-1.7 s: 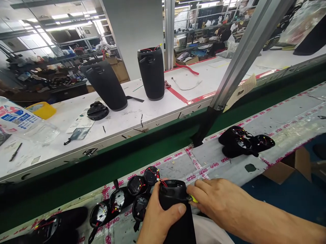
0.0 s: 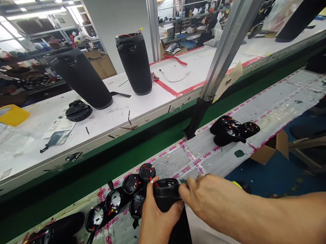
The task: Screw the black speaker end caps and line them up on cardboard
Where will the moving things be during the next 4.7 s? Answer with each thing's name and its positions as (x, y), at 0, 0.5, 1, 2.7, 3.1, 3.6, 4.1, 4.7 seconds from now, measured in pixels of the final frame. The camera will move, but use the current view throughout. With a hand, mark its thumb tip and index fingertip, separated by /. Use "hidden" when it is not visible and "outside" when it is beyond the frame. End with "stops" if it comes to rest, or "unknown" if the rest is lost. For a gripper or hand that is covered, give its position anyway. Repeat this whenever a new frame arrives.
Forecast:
yellow and black utility knife: (186, 187) (187, 188) (213, 163) hidden (193, 184) (190, 175) (180, 195) (181, 195)
black cylindrical speaker body: (171, 209) (170, 209) (172, 211) (164, 207) (174, 207) (165, 207) (164, 212) (168, 215)
left hand: (176, 198)/(160, 179) (174, 197)/(158, 176) (177, 198)/(159, 175) (172, 190)/(154, 174) (169, 197)/(162, 171) (164, 199)/(162, 178) (169, 203)/(157, 180) (174, 205)/(157, 180)
right hand: (201, 198)/(194, 204) (189, 186)/(188, 185) (193, 181)/(187, 181) unknown

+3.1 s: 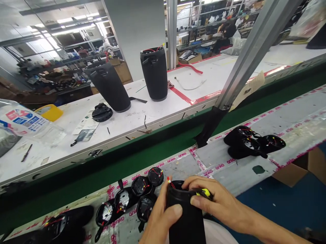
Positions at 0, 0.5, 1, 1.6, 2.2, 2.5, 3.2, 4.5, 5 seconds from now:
yellow and black utility knife: (205, 194) (202, 184) (190, 203) (191, 203) (192, 202) (193, 202) (192, 205) (190, 203) (184, 207)
black cylindrical speaker body: (184, 213) (175, 212) (174, 217) (177, 221) (176, 219) (174, 217) (176, 221) (171, 218) (168, 218)
left hand: (180, 202)/(172, 175) (175, 204)/(172, 183) (179, 209)/(167, 184) (184, 212)/(167, 185) (179, 208)/(164, 185) (172, 204)/(166, 181) (175, 204)/(165, 183) (169, 202)/(155, 182) (169, 200)/(152, 184)
right hand: (190, 200)/(190, 199) (193, 187)/(191, 183) (192, 201)/(190, 204) (205, 204)/(195, 205) (197, 206)/(194, 207) (187, 205)/(188, 202) (189, 205)/(192, 204) (187, 204)/(189, 206) (182, 209)/(185, 213)

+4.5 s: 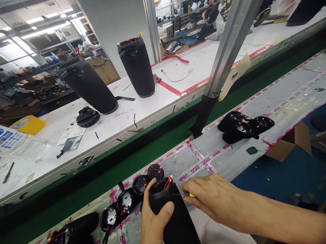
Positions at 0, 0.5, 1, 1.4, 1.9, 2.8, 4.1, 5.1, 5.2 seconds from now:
yellow and black utility knife: (191, 195) (185, 200) (183, 202) (190, 208) (191, 205) (239, 128) (207, 190) hidden hidden
black cylindrical speaker body: (173, 213) (171, 213) (173, 213) (172, 214) (174, 216) (178, 169) (175, 171) stops
black cylindrical speaker body: (237, 132) (237, 132) (237, 132) (237, 132) (237, 132) (237, 128) (179, 205) (182, 212) (183, 213)
left hand: (169, 198)/(155, 180) (169, 196)/(152, 183) (169, 196)/(152, 184) (160, 191)/(150, 183) (154, 194)/(155, 180) (177, 171)/(175, 159) (183, 191)/(162, 172) (189, 201)/(163, 178) (189, 200)/(164, 178)
right hand: (187, 197)/(190, 198) (184, 202)/(187, 206) (190, 202)/(187, 209) (185, 202)/(186, 208) (190, 214)/(183, 202) (230, 134)/(234, 129) (207, 192)/(197, 186) (215, 198)/(204, 201) (212, 197)/(204, 201)

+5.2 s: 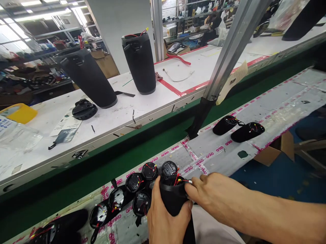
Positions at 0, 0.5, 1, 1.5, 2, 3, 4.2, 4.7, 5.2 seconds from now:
yellow and black utility knife: hidden (195, 183) (191, 192) (185, 197) (182, 200) (176, 204) (184, 195) (183, 201) (183, 206)
black cylindrical speaker body: (176, 209) (179, 206) (182, 203) (175, 211) (169, 209) (168, 205) (164, 211) (163, 200) (157, 204)
right hand: (204, 195)/(196, 199) (194, 188)/(189, 185) (194, 197)/(182, 188) (188, 197)/(184, 198) (193, 200)/(187, 209) (185, 203)/(178, 199) (178, 204)/(172, 188) (177, 232)/(166, 191) (187, 205)/(177, 203)

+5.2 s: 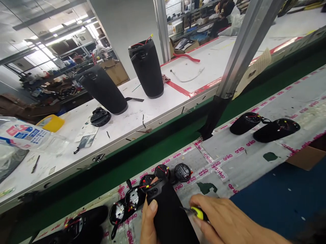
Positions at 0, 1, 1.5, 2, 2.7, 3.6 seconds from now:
yellow and black utility knife: (198, 213) hidden hidden hidden hidden (199, 189)
black cylindrical speaker body: (170, 213) (177, 223) (177, 219) (179, 215) stops
left hand: (153, 196)/(156, 179) (172, 210)/(165, 185) (176, 215)/(166, 185) (179, 213)/(168, 183) (183, 209)/(166, 185) (169, 202)/(163, 178)
right hand: (203, 213)/(192, 210) (207, 202)/(198, 206) (207, 202)/(199, 205) (211, 205)/(199, 207) (211, 205)/(201, 208) (194, 192)/(191, 189)

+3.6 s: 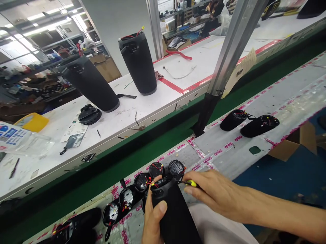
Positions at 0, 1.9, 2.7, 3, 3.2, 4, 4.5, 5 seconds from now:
yellow and black utility knife: (192, 183) (262, 131) (190, 183) (186, 184) (186, 184) (181, 191) (200, 205) (193, 205)
black cylindrical speaker body: (233, 120) (217, 144) (175, 197) (173, 197) (172, 196) (170, 204) (173, 200) hidden
right hand: (187, 187)/(184, 184) (245, 137)/(245, 138) (193, 190)/(189, 188) (190, 187)/(186, 188) (192, 186)/(187, 190) (186, 192)/(182, 192) (185, 204)/(176, 186) (195, 213)/(183, 201)

